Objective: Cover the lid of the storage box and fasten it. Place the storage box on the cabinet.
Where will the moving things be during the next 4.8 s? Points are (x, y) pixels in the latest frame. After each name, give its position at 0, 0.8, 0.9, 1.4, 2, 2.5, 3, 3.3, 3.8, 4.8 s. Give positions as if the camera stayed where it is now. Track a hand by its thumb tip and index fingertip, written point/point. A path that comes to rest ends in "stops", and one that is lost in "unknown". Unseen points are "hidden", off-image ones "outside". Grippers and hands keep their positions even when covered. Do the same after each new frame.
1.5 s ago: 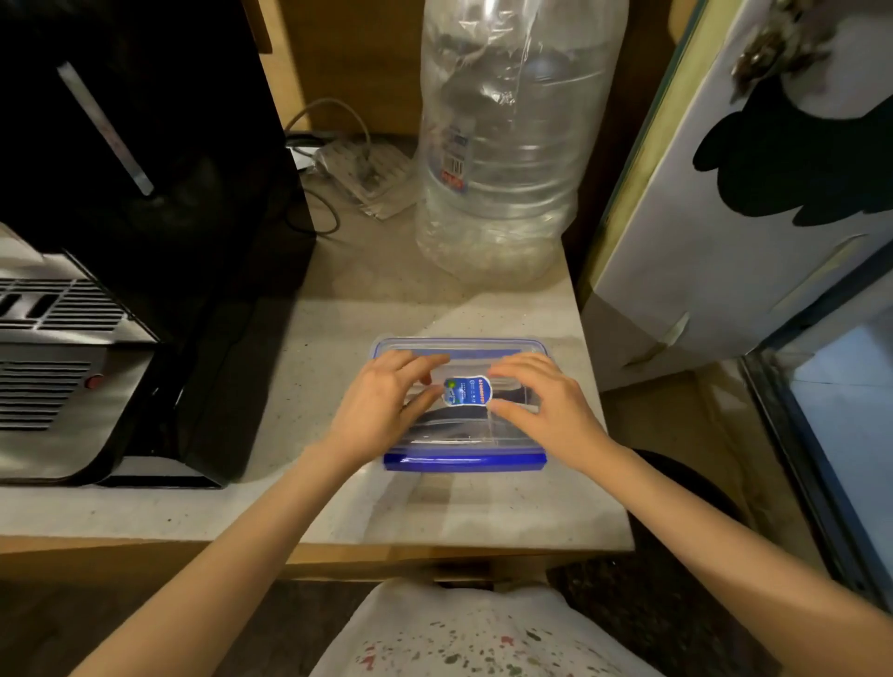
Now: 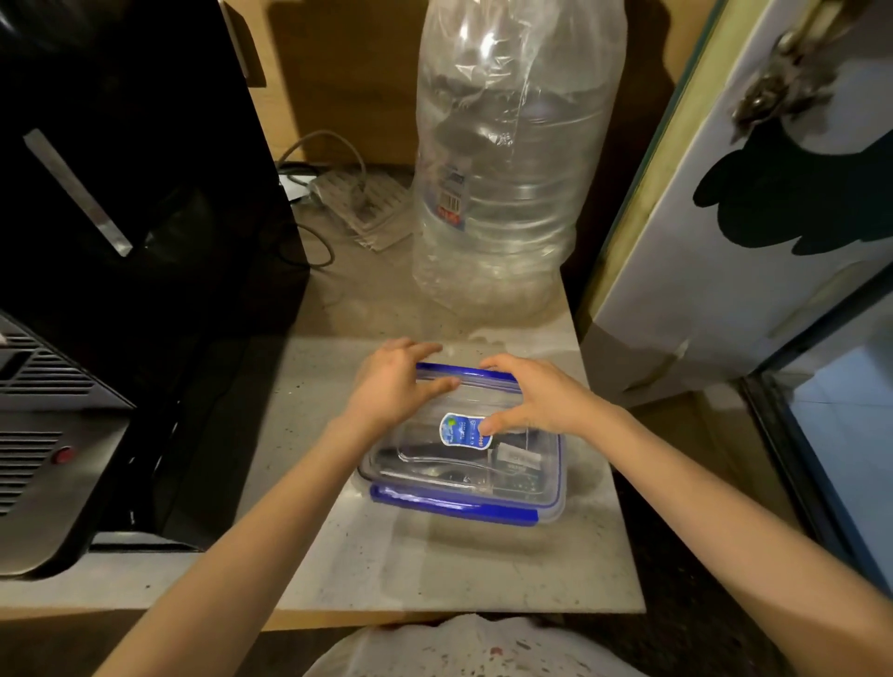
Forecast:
clear plastic storage box with blue-clip lid: (465, 444) (475, 402) (471, 397) (484, 231) hidden hidden hidden hidden hidden hidden
left hand: (456, 378)/(439, 344) (459, 511)/(444, 422) (453, 489)/(446, 437) (472, 325)/(441, 265) unknown
right hand: (472, 430)/(475, 365) (534, 392)/(527, 395) (535, 392)/(531, 382) (567, 262)/(583, 208) unknown

